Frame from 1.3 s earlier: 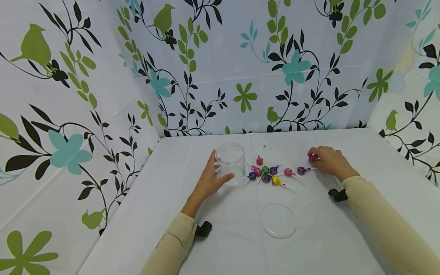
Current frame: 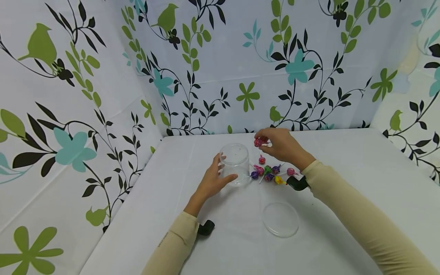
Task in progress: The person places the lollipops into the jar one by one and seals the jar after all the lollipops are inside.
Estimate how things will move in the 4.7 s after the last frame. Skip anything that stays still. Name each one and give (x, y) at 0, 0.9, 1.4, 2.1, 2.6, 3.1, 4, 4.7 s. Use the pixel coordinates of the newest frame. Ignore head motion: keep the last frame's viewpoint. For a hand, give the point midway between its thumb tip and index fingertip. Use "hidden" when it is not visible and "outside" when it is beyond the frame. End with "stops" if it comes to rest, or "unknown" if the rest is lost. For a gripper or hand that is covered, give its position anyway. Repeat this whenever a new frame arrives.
dark pink lollipop: (258, 143) (239, 145) (233, 149) (225, 173) stops
right hand: (254, 144) (235, 147) (229, 151) (254, 143) (288, 144) (303, 149) (315, 164) (315, 169)

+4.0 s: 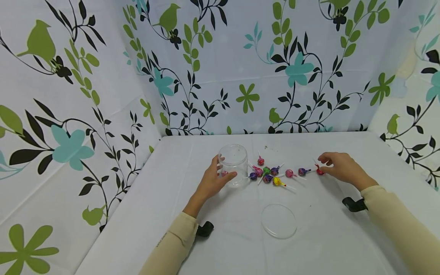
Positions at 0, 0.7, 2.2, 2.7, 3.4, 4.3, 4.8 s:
red lollipop: (320, 171) (321, 170) (293, 147) (274, 143) (251, 145) (235, 165) (234, 170)
right hand: (314, 166) (314, 171) (287, 149) (268, 145) (245, 149) (235, 152) (255, 152)

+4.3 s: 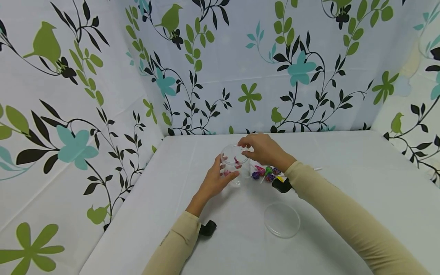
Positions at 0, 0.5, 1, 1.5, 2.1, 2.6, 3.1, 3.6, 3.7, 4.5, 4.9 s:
pink lollipop: (292, 172) (292, 172) (292, 172) (292, 172) (292, 172) (291, 174) (291, 172) (287, 163) (285, 160) (265, 149) (258, 145)
right hand: (237, 151) (257, 151) (272, 154) (280, 158) (285, 169) (287, 174) (286, 173) (283, 165) (280, 163) (262, 152) (255, 148)

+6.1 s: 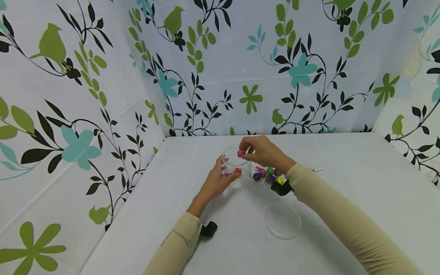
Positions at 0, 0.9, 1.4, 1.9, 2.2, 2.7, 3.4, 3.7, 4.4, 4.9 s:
pink lollipop: (241, 154) (235, 183) stops
purple lollipop: (305, 173) (305, 173) (305, 173) (305, 173) (305, 173) (306, 173) (302, 168) (299, 165) (292, 160) (284, 153)
right hand: (238, 156) (245, 155) (275, 158) (297, 160) (304, 163) (306, 170) (303, 169) (299, 166) (292, 162) (285, 154)

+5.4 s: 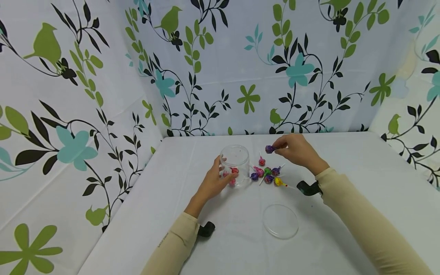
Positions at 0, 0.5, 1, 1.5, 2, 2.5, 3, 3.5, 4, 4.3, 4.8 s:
purple lollipop: (269, 149) (258, 148) (244, 151) (239, 159) (242, 182) stops
purple lollipop: (276, 172) (276, 172) (276, 172) (276, 172) (276, 172) (276, 172) (276, 172) (276, 173) (275, 168) (273, 163) (271, 158)
right hand: (270, 150) (259, 148) (245, 151) (239, 153) (257, 149) (272, 159) (273, 167) (276, 170) (277, 169) (275, 165) (273, 160)

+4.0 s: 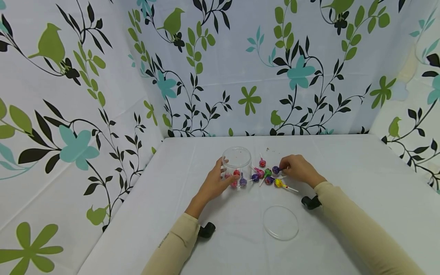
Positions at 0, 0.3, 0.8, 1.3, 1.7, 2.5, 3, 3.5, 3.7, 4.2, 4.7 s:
purple lollipop: (276, 170) (274, 164) (271, 160) (265, 154) (257, 150) (244, 151) (230, 172) stops
yellow lollipop: (278, 183) (278, 183) (278, 183) (278, 183) (278, 183) (278, 183) (278, 183) (278, 183) (278, 183) (278, 184) (276, 192)
right hand: (277, 170) (276, 166) (273, 161) (268, 155) (260, 151) (246, 152) (246, 149) (263, 159) (268, 164) (270, 177) (270, 179)

